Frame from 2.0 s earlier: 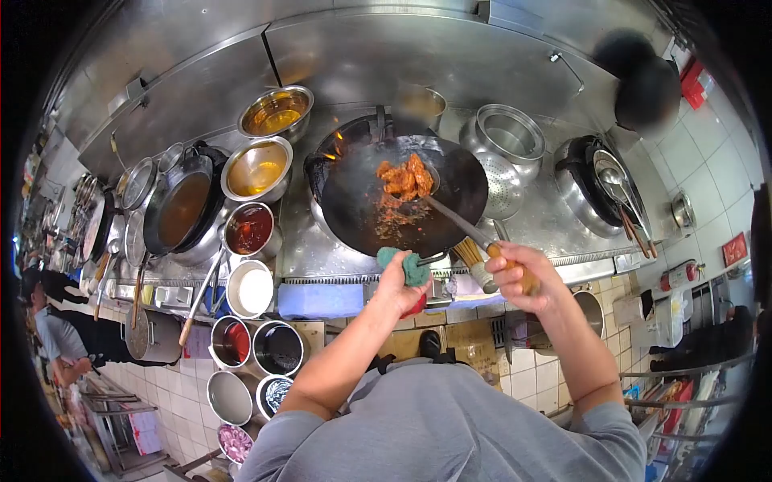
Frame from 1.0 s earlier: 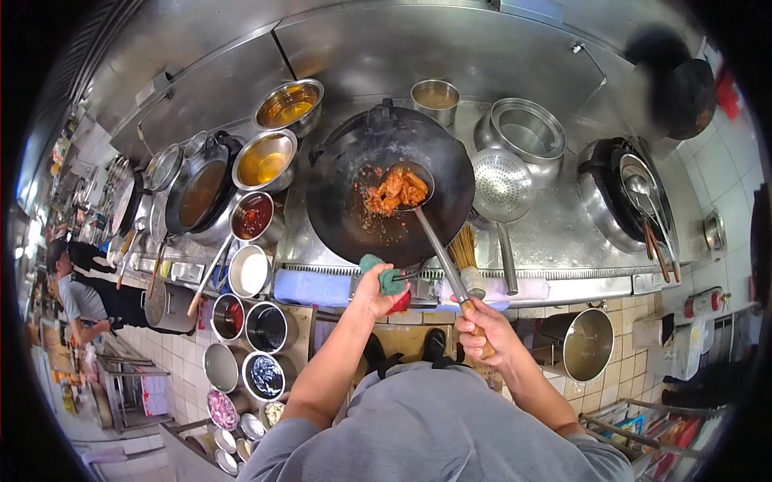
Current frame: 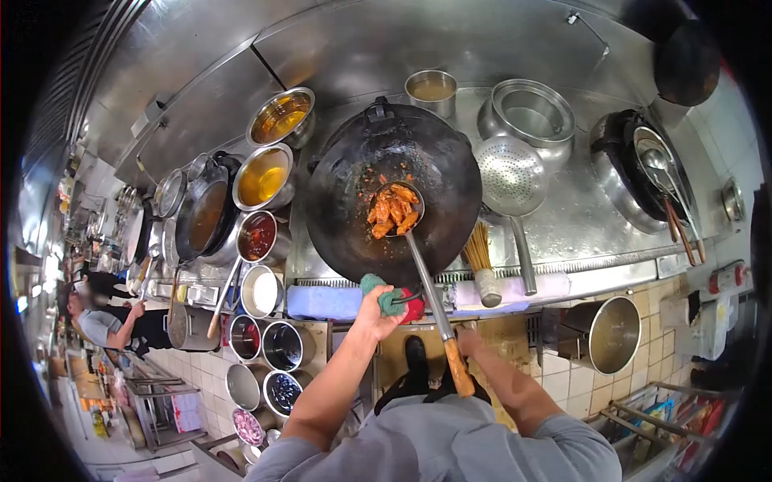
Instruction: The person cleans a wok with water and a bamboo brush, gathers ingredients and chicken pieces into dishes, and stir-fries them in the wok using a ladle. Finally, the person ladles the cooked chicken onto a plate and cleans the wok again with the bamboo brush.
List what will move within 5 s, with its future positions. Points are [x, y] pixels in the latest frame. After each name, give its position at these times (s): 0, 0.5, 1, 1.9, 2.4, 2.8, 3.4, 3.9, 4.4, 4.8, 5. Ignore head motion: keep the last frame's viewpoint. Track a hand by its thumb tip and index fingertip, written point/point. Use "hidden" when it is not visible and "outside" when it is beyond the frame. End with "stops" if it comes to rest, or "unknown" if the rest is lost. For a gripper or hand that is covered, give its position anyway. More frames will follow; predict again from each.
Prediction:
black wok: [393, 195] [395, 195] [401, 222] outside outside [525, 481] [522, 480] outside outside [530, 474] [536, 474]
steel ladle with wooden handle: [425, 277] [425, 277] [419, 317] outside outside outside outside outside outside outside outside
green cloth: [384, 295] [386, 296] [367, 303] [469, 479] [469, 473] [470, 467] [469, 464] [468, 467] [468, 466] [479, 463] [485, 463]
orange-red chicken pieces: [393, 211] [393, 211] [408, 245] outside outside outside outside outside stops
left hand: [390, 286]/[392, 288] [393, 284]/[394, 287] [379, 294]/[376, 302] [477, 481]/outside [474, 479]/[467, 477] [478, 472]/[469, 470] [477, 469]/[466, 468] [476, 472]/[464, 471] [477, 471]/[466, 471] [487, 468]/[481, 466] [493, 469]/[487, 466]
right hand: [454, 339]/[454, 329] [448, 331]/[446, 336] [409, 373]/[412, 368] outside outside outside outside outside outside outside outside

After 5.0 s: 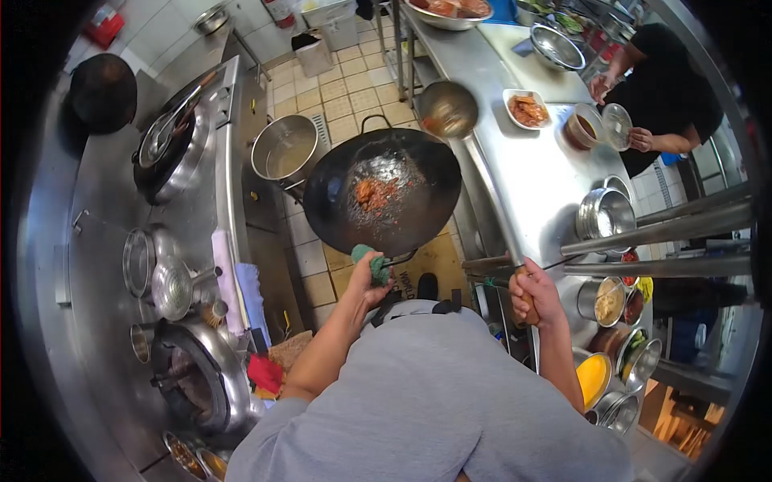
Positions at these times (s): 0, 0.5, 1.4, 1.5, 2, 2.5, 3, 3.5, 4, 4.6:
black wok: [381, 192] [383, 199] [370, 212] [368, 213] [354, 216] [360, 217] [362, 222] [358, 227] [351, 223] [332, 213]
steel ladle with wooden handle: [489, 193] [391, 233] [392, 247] [399, 251] [431, 222] [391, 249] [412, 219] [385, 254] [376, 241] [412, 230]
green cloth: [373, 263] [380, 260] [363, 269] [358, 270] [331, 281] [341, 269] [339, 286] [335, 277] [330, 278] [305, 279]
left hand: [378, 251]/[381, 258] [387, 251]/[388, 257] [372, 261]/[372, 264] [366, 261]/[366, 264] [340, 276]/[339, 280] [350, 262]/[351, 266] [348, 278]/[347, 284] [345, 270]/[343, 274] [340, 274]/[337, 275] [317, 277]/[314, 276]
right hand: [521, 274]/[511, 253] [421, 277]/[415, 263] [448, 284]/[435, 276] [467, 288]/[446, 284] [460, 266]/[457, 245] [460, 287]/[439, 283] [435, 259]/[436, 242] [438, 278]/[424, 275] [425, 268]/[415, 260] [447, 271]/[443, 256]

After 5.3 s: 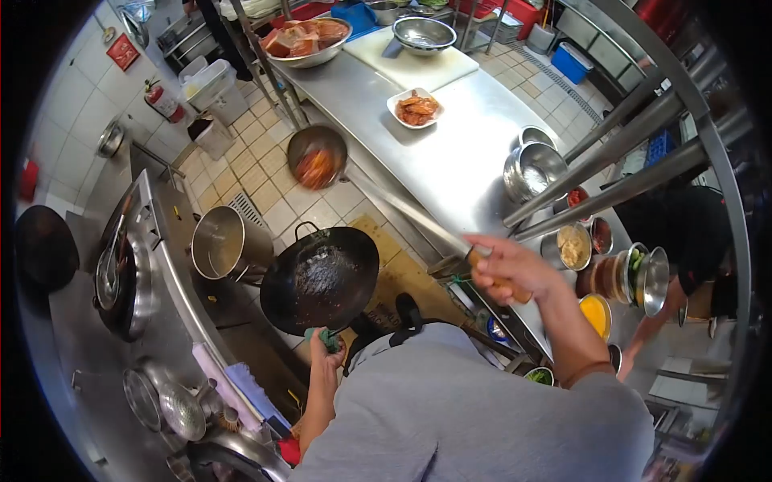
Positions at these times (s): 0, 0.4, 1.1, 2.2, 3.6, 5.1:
black wok: [318, 280] [323, 281] [323, 286] [333, 283] [182, 408] outside
steel ladle with wooden handle: [404, 210] [469, 127] [469, 119] [461, 140] [203, 317] [172, 455]
green cloth: [323, 339] [324, 337] [322, 339] [334, 336] [248, 464] [376, 373]
left hand: [323, 326]/[327, 329] [326, 325]/[329, 328] [325, 326]/[329, 329] [336, 322]/[340, 325] [239, 460]/[250, 453] [365, 373]/[375, 372]
right hand: [480, 266]/[459, 246] [507, 169]/[501, 153] [507, 166]/[503, 145] [483, 213]/[490, 191] [278, 323]/[262, 342] [168, 440]/[172, 437]

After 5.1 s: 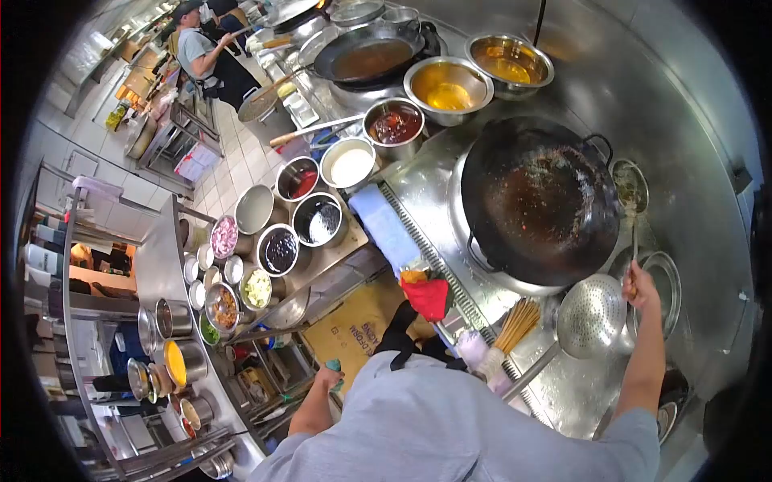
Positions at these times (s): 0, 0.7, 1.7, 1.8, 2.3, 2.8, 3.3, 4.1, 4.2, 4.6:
steel ladle with wooden handle: [635, 235] [666, 323] [558, 365] [532, 366] [497, 283] [656, 316] [644, 365] [603, 351] [633, 338] [648, 342]
green cloth: [334, 369] [444, 303] [433, 300] stops
left hand: [344, 370]/[339, 366] [432, 315]/[448, 284] [490, 272]/[481, 266] [490, 271]/[481, 266] [483, 273]/[488, 263] [378, 283]/[368, 293] [467, 282]/[469, 278] [413, 275]/[420, 273] [386, 283]/[392, 284] [383, 286]/[389, 287]
right hand: [632, 264]/[624, 270] [630, 337]/[639, 341] [545, 434]/[540, 410] [512, 432]/[508, 409] [469, 314]/[466, 305] [605, 343]/[612, 342] [653, 380]/[653, 384] [571, 407]/[573, 389] [593, 379]/[597, 368] [655, 364]/[654, 370]

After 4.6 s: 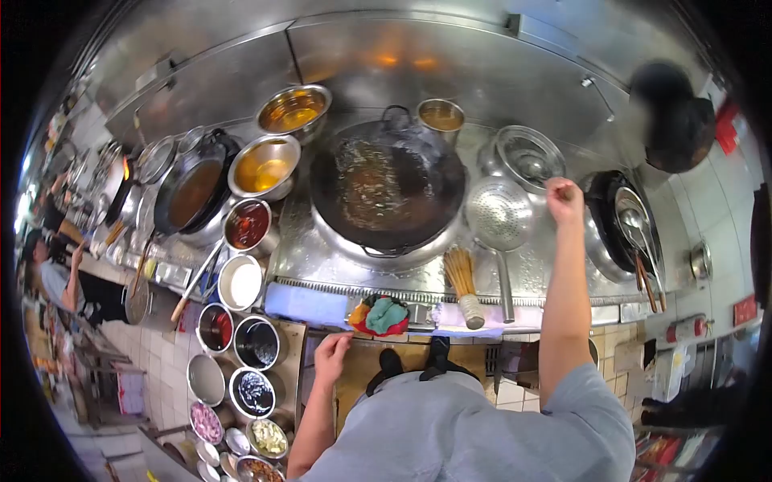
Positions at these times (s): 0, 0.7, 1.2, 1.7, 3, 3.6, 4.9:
steel ladle with wooden handle: [545, 177] [516, 227] [436, 224] [383, 229] [354, 200] [360, 212] [511, 294]
bamboo brush: [464, 287] [464, 287] [465, 286] [465, 284] [436, 145] [473, 99] [561, 255]
left hand: [345, 339]/[350, 336] [395, 334]/[398, 329] [379, 340]/[380, 330] [426, 278]/[423, 268] [334, 236]/[332, 237] [316, 269]/[307, 265] [514, 364]/[517, 348]
right hand: [566, 180]/[570, 184] [565, 253]/[536, 245] [431, 268]/[432, 266] [459, 312]/[469, 289] [453, 165]/[450, 156] [502, 152]/[508, 123] [564, 301]/[581, 284]

